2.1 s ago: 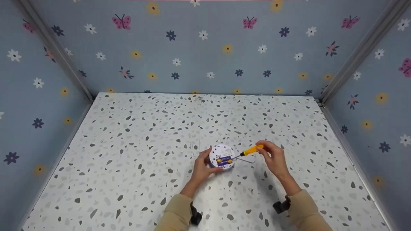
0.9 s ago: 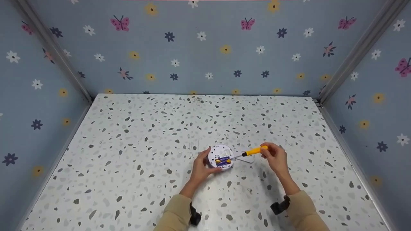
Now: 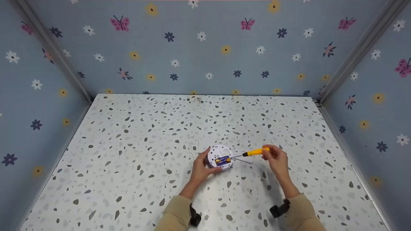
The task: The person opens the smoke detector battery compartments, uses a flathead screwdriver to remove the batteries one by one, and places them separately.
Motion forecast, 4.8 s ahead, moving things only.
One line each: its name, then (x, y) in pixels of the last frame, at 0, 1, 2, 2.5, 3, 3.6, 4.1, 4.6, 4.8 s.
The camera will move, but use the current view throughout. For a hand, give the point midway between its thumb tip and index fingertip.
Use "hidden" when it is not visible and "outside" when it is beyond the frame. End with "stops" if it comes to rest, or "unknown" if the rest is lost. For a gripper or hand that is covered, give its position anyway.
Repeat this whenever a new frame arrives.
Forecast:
blue and yellow battery: (223, 162) (226, 161) (228, 158) (228, 158) (228, 158) (228, 158) (227, 156) (225, 153) (224, 153)
left hand: (211, 155) (208, 157) (204, 157) (206, 148) (210, 142) (214, 144) (211, 148) (208, 151) (207, 153)

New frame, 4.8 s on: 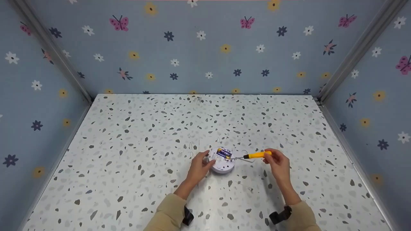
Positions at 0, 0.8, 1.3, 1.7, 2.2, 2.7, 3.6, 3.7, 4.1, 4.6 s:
yellow-handled screwdriver: (253, 156) (253, 155) (253, 154) (252, 153) (249, 151) (247, 148) (241, 147) (241, 147) (243, 146) (246, 146)
right hand: (261, 149) (260, 147) (261, 147) (258, 145) (255, 143) (251, 139) (241, 136) (241, 136) (245, 136) (249, 135)

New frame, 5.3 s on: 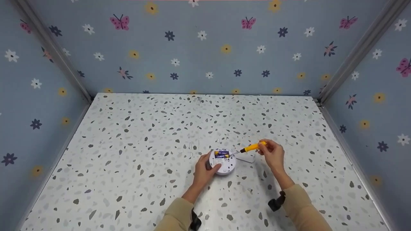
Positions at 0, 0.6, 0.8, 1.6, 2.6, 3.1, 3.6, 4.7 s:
yellow-handled screwdriver: (249, 148) (250, 150) (250, 150) (249, 149) (251, 152) (252, 151) (257, 149) (265, 143)
right hand: (255, 139) (256, 141) (256, 141) (255, 140) (258, 144) (258, 143) (264, 142) (273, 140)

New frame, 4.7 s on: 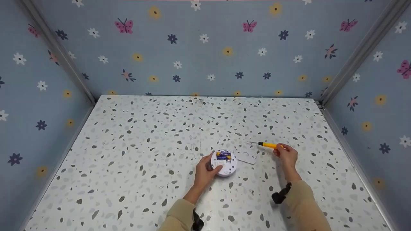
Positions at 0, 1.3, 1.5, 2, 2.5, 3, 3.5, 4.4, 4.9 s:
right hand: (274, 142) (270, 146) (270, 147) (270, 145) (262, 145) (251, 148) (238, 150) (226, 153) (225, 154)

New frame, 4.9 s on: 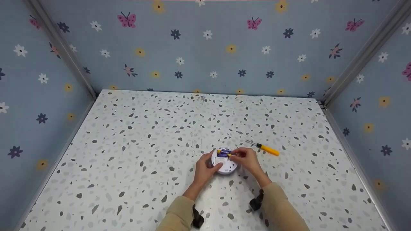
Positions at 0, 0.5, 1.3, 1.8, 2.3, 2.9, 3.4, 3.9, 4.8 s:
blue and yellow battery: (224, 155) (224, 155) (225, 155) (231, 156) (244, 157) (251, 163) stops
right hand: (226, 152) (226, 151) (227, 151) (233, 151) (244, 153) (251, 159) (253, 161) (252, 162) (246, 154)

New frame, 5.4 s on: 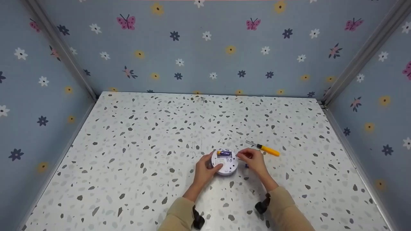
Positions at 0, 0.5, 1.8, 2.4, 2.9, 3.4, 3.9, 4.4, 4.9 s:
blue and yellow battery: (224, 153) (224, 153) (224, 153) (225, 152) (225, 150) (228, 151) (236, 158) (245, 165) (250, 170)
right hand: (233, 150) (225, 147) (217, 150) (217, 149) (218, 148) (221, 148) (228, 156) (237, 163) (244, 168)

